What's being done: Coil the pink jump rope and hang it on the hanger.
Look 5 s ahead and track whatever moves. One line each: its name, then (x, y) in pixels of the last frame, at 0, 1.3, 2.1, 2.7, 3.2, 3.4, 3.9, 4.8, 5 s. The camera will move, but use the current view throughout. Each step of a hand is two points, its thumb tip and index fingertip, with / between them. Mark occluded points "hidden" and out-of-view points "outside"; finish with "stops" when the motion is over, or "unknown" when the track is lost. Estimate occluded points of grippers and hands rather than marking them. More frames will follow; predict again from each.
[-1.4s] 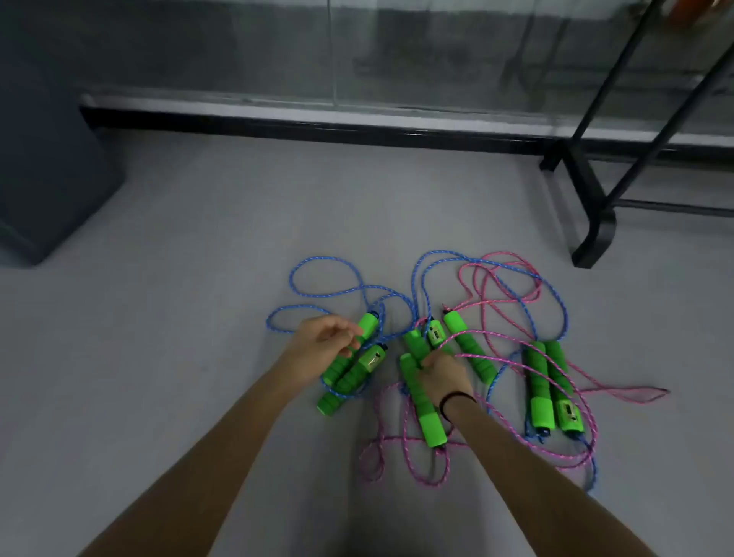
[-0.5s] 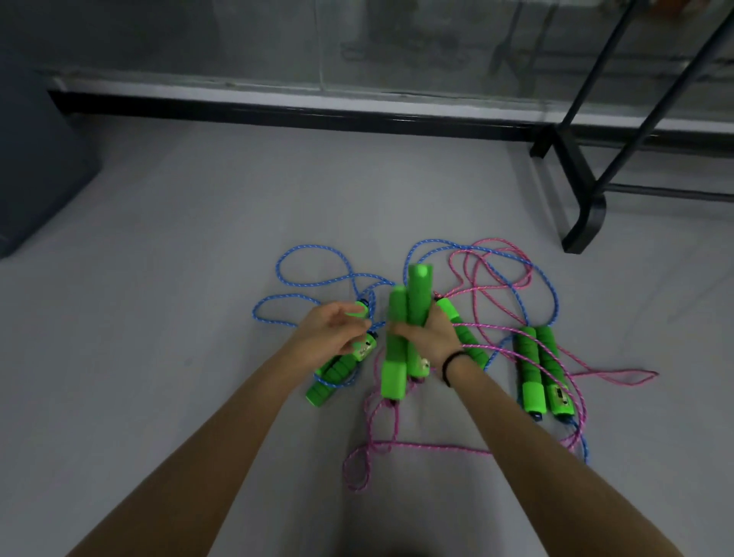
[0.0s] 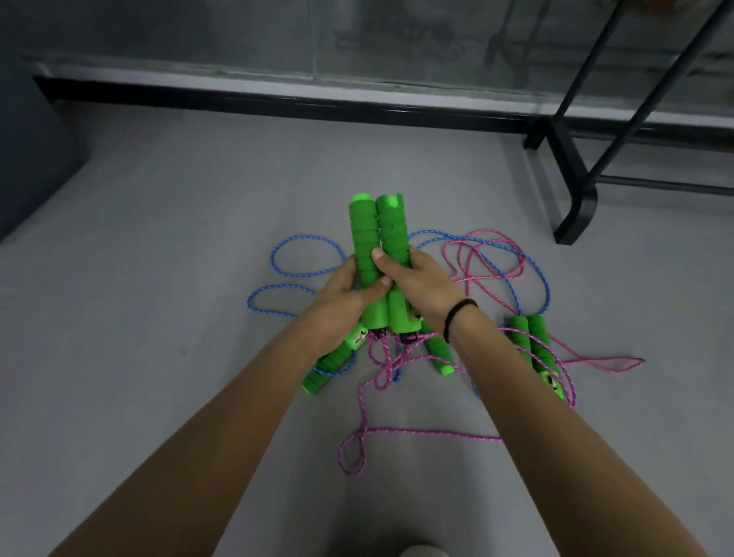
pink jump rope with green handles: (383, 253) outside hidden hidden hidden hidden hidden hidden hidden
left hand: (395, 280)/(393, 256) (413, 62)/(399, 22) unknown
right hand: (369, 251)/(367, 256) outside unknown

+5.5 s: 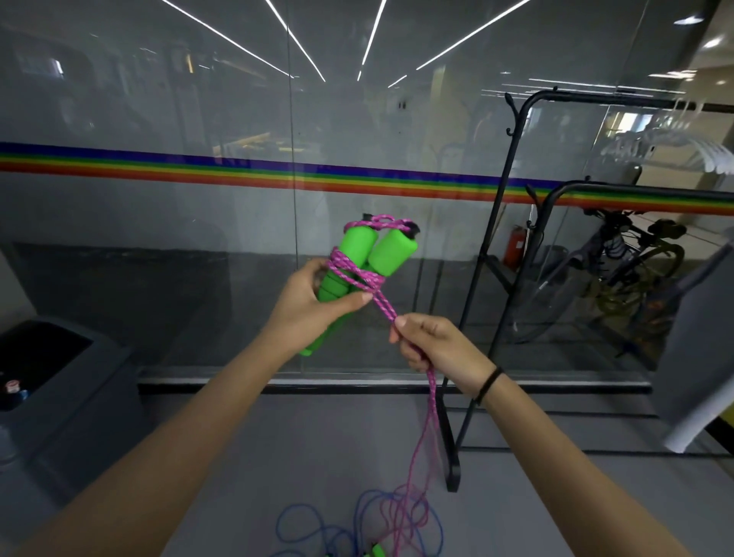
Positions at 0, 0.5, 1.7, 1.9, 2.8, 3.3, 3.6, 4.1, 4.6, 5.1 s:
pink jump rope with green handles: (356, 272) (369, 332) (362, 333) (383, 385) (370, 330) (396, 358) (374, 291) (357, 301) (392, 370) (402, 365)
left hand: (371, 297)/(353, 269) (364, 351)/(361, 312) (357, 354)/(349, 311) (361, 400)/(382, 362) (362, 353)/(357, 310) (372, 389)/(386, 348) (374, 324)/(367, 303) (359, 332)/(335, 292) (373, 395)/(387, 341) (389, 409)/(394, 352)
right hand: (396, 319)/(392, 343) (380, 345)/(395, 341) (369, 341)/(387, 357) (368, 343)/(384, 344) (371, 347)/(388, 368) (399, 322)/(411, 331) (395, 322)/(398, 340) (380, 337)/(386, 357) (377, 318)/(385, 328) (396, 304)/(408, 323)

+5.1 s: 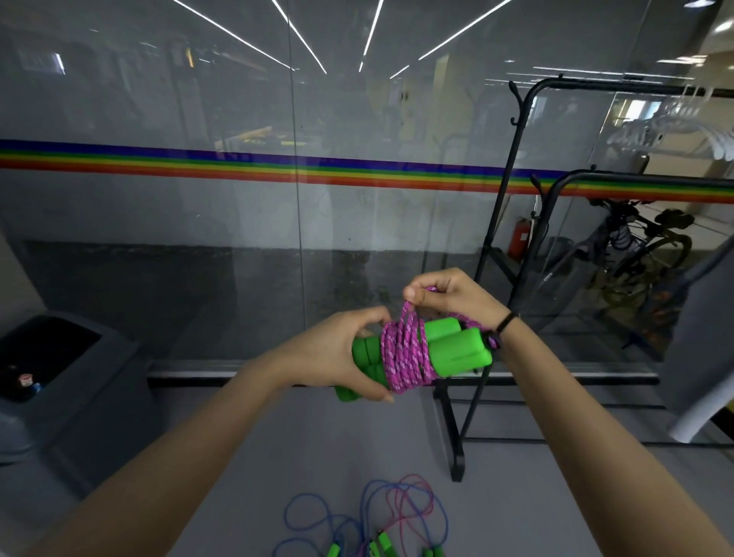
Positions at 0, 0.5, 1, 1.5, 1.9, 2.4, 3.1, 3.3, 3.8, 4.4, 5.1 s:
pink jump rope with green handles: (407, 354) (377, 271) (382, 279) (380, 275) (376, 285) (374, 280) (378, 294) (377, 299) (375, 305) (370, 313) (369, 313)
left hand: (394, 397)/(399, 341) (384, 298)/(395, 301) (382, 313)/(384, 259) (402, 288)/(400, 279) (396, 290)/(393, 286) (386, 286)/(385, 283) (401, 303)/(387, 303) (395, 308)/(384, 311) (397, 316)/(382, 317) (393, 324)/(377, 326) (392, 324)/(379, 323)
right hand: (400, 294)/(412, 313) (405, 273)/(408, 299) (421, 271)/(423, 277) (431, 263)/(422, 250) (412, 294)/(405, 272) (405, 294)/(409, 290) (403, 307)/(411, 302) (407, 308)/(416, 308) (403, 312)/(402, 299) (396, 322)/(396, 311) (397, 322)/(403, 317)

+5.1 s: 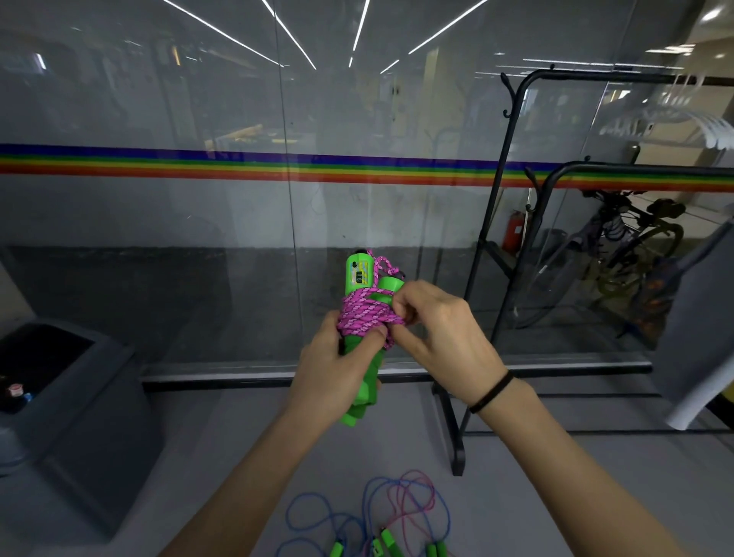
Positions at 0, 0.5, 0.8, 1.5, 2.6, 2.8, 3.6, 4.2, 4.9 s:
pink jump rope with green handles: (366, 315) (364, 313) (368, 321) (357, 340) (333, 352) (327, 362) (401, 265) (436, 205) (492, 143)
left hand: (390, 326)/(376, 324) (381, 324)/(373, 322) (382, 332)/(376, 330) (385, 380)/(372, 342) (363, 386)/(358, 372) (355, 402)/(347, 386) (412, 242)/(407, 250) (446, 174)/(445, 163) (495, 109)/(497, 110)
right hand: (395, 323)/(400, 317) (389, 314)/(388, 301) (390, 332)/(397, 317) (379, 337)/(386, 333) (356, 327)/(365, 332) (374, 325)/(382, 329) (414, 213)/(422, 219) (444, 161)/(447, 163) (510, 107)/(510, 105)

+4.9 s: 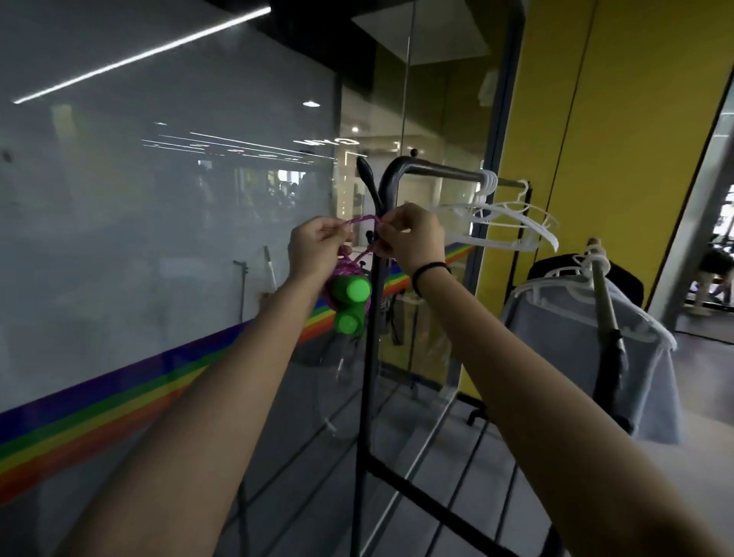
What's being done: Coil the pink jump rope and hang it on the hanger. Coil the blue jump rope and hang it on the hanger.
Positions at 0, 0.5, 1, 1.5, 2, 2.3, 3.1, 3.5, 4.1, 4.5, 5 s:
pink jump rope with green handles: (347, 293) (358, 323) (383, 331) stops
left hand: (345, 228)/(345, 229) (361, 263)/(357, 257) (393, 363)/(403, 367) unknown
right hand: (385, 226)/(383, 222) (377, 259)/(383, 255) (516, 414)/(513, 423) unknown

